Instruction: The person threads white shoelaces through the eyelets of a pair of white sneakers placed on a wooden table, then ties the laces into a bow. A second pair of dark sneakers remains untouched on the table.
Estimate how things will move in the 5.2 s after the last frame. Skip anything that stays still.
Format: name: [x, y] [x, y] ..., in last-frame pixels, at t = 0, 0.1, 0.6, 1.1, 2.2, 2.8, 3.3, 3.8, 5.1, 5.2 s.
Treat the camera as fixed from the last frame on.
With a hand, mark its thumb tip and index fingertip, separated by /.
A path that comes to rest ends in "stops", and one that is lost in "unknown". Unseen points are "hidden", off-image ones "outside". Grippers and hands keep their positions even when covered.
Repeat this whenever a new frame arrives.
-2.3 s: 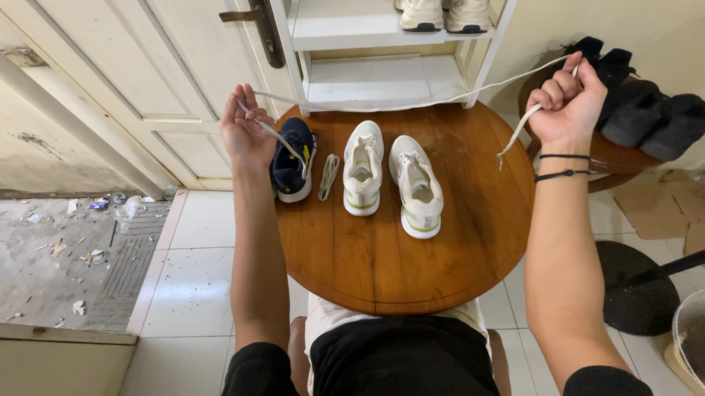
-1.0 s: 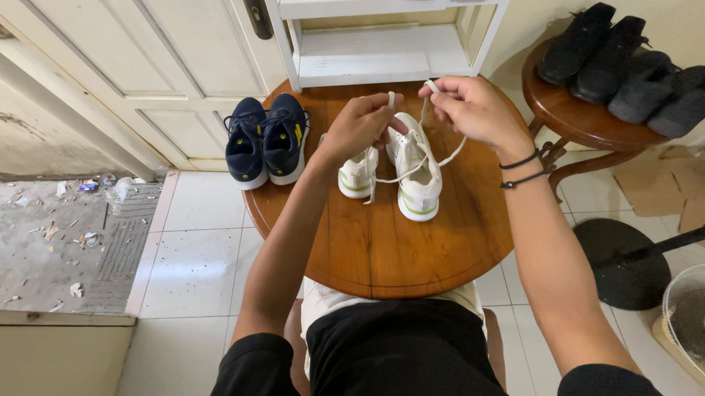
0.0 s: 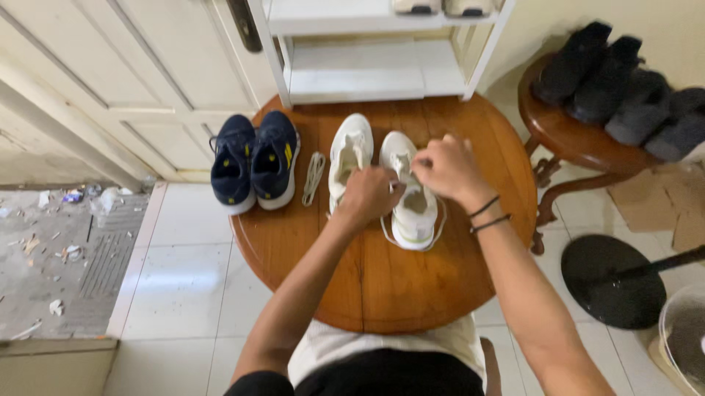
long white shoelace: [412, 209] [416, 201] [429, 181] [427, 192] [427, 179] [425, 184] [423, 192] [423, 194] [427, 204] [428, 205]
white sneaker: [410, 191] [410, 191] [410, 191] [412, 176] [413, 165] [411, 163] [408, 172] stops
left hand: [404, 184]/[396, 180] [407, 183]/[397, 175] [405, 156]/[393, 151] [413, 154]/[398, 147] [410, 126]/[410, 125] [404, 137]/[403, 137] [399, 152]/[398, 159] [403, 154]/[401, 161] [406, 149]/[403, 155] [406, 149]/[403, 155]
right hand: [413, 164]/[414, 164] [411, 163]/[411, 163] [452, 155]/[456, 161] [430, 150]/[435, 152] [416, 132]/[414, 130] [411, 144]/[418, 146] [416, 159]/[417, 160] [417, 161]/[416, 163] [434, 152]/[433, 156] [440, 150]/[438, 154]

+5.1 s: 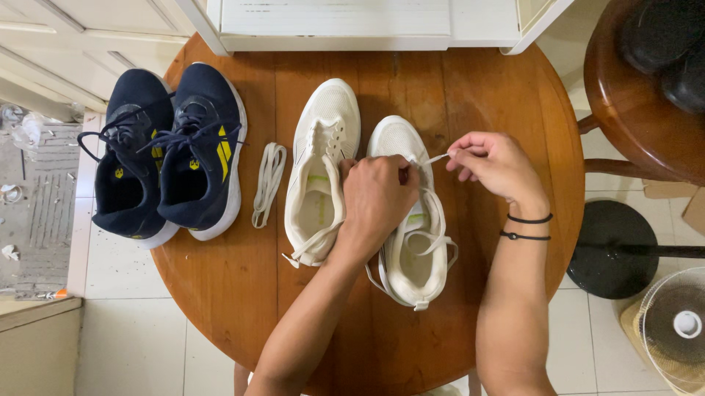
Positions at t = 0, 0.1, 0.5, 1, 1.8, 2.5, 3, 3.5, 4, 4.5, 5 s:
long white shoelace: [432, 236] [432, 235] [426, 226] [425, 220] [429, 196] [429, 175] [434, 159] [433, 156] [412, 169] [419, 171] [425, 163]
left hand: [411, 168]/[406, 173] [412, 167]/[406, 172] [411, 168]/[405, 175] [413, 169]/[408, 168] [411, 184]/[406, 171] [406, 184]/[408, 169] [401, 186]/[406, 172] [404, 181]/[398, 166] [375, 267]/[379, 235] [380, 315]/[379, 311] [385, 188]/[380, 184]
right hand: [454, 153]/[451, 157] [465, 150]/[460, 154] [499, 142]/[496, 147] [476, 140]/[478, 136] [466, 149]/[474, 154] [428, 169]/[428, 160] [460, 153]/[464, 153] [465, 160]/[469, 153] [416, 172]/[426, 159] [429, 171]/[427, 165] [440, 160]/[440, 160]

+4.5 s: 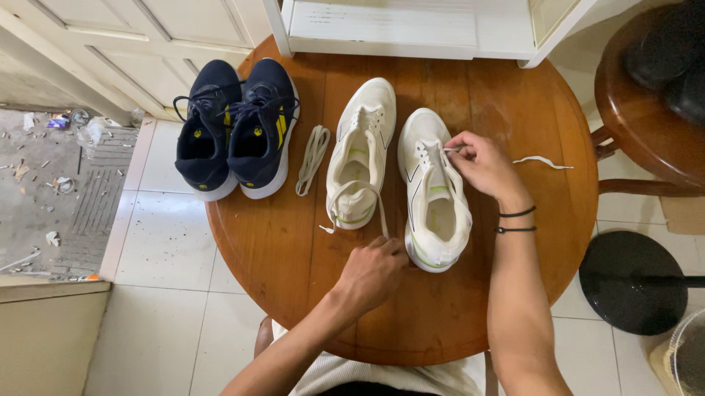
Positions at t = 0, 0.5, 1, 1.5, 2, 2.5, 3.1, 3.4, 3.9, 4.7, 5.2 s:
long white shoelace: [443, 150] [449, 141] [458, 146] [448, 143] [451, 144] [453, 124] [458, 128] [441, 115] [445, 110] [449, 117] [441, 122]
left hand: [405, 270]/[405, 267] [419, 144]/[415, 142] [401, 123]/[398, 122] [407, 138]/[397, 138] [407, 126]/[401, 127] [445, 124]/[444, 114] [355, 97]/[372, 122] [412, 102]/[435, 102] [446, 121]/[462, 119] [421, 160]/[410, 155] [409, 163]/[405, 163]
right hand: [450, 156]/[449, 152] [460, 149]/[460, 150] [499, 149]/[501, 152] [455, 150]/[454, 143] [469, 147]/[465, 140] [463, 108]/[440, 122] [535, 86]/[503, 79] [432, 156]/[424, 146] [429, 154]/[427, 143] [430, 140]/[424, 138] [425, 151]/[423, 143]

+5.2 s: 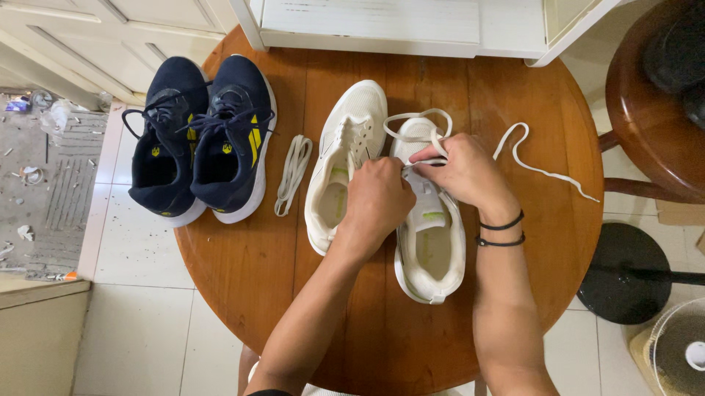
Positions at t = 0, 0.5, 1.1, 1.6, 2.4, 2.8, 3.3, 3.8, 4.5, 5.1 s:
long white shoelace: [438, 136] [438, 140] [437, 139] [441, 137] [440, 143] [425, 144] [410, 154] [406, 164] stops
left hand: [400, 183]/[396, 183] [397, 188]/[395, 178] [404, 168]/[402, 166] [397, 164]/[392, 166] [411, 159]/[404, 161] [392, 136]/[387, 136] [349, 119]/[359, 114] [349, 147]/[328, 137] [389, 155]/[384, 156] [350, 112]/[349, 109]
right hand: [419, 169]/[417, 159] [423, 172]/[422, 163] [418, 175]/[416, 166] [418, 172]/[416, 165] [415, 166]/[413, 168] [421, 157]/[416, 158] [421, 165]/[406, 148] [415, 171]/[418, 161] [432, 152]/[425, 149] [426, 164]/[430, 154]

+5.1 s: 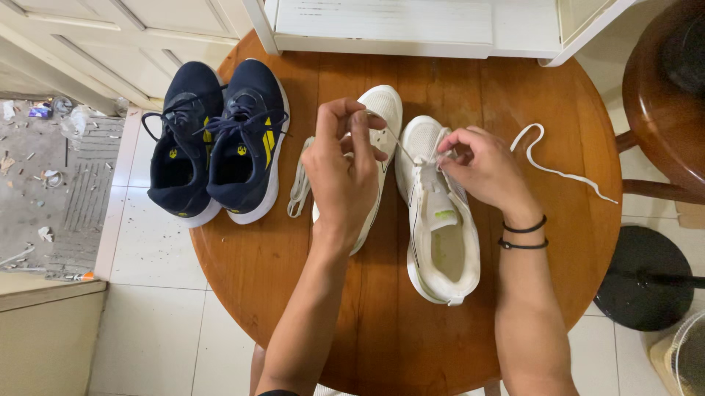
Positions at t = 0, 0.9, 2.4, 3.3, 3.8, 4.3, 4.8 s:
long white shoelace: [423, 162] [431, 161] [440, 158] [444, 154] stops
left hand: [365, 112]/[364, 109] [401, 156]/[397, 167] [417, 161]/[415, 164] [419, 154]/[411, 159] stops
right hand: [439, 163]/[443, 154] [457, 171]/[460, 164] [456, 165]/[457, 159] [458, 151]/[470, 176] [460, 158]/[459, 167] [458, 164]/[459, 157] [464, 158]/[464, 152]

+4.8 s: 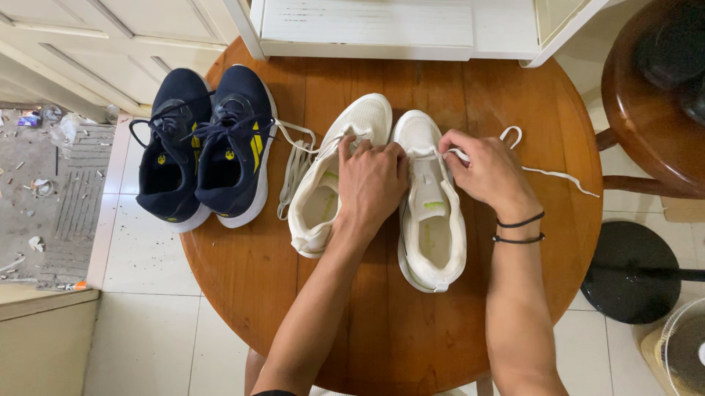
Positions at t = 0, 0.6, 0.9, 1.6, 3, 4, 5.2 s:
long white shoelace: [430, 153] [430, 160] [438, 159] [432, 158] [433, 152] [434, 157] [452, 213]
left hand: [402, 156]/[396, 159] [424, 168]/[414, 159] [427, 159]/[423, 152] [435, 160]/[431, 156] [419, 159]/[406, 146] [421, 135]/[418, 145] [370, 194]/[410, 192]
right hand: [448, 157]/[448, 152] [439, 153]/[447, 173] [449, 157]/[446, 166] [447, 154]/[443, 164] [455, 152]/[453, 157] [470, 135]/[472, 146] [652, 175]/[598, 188]

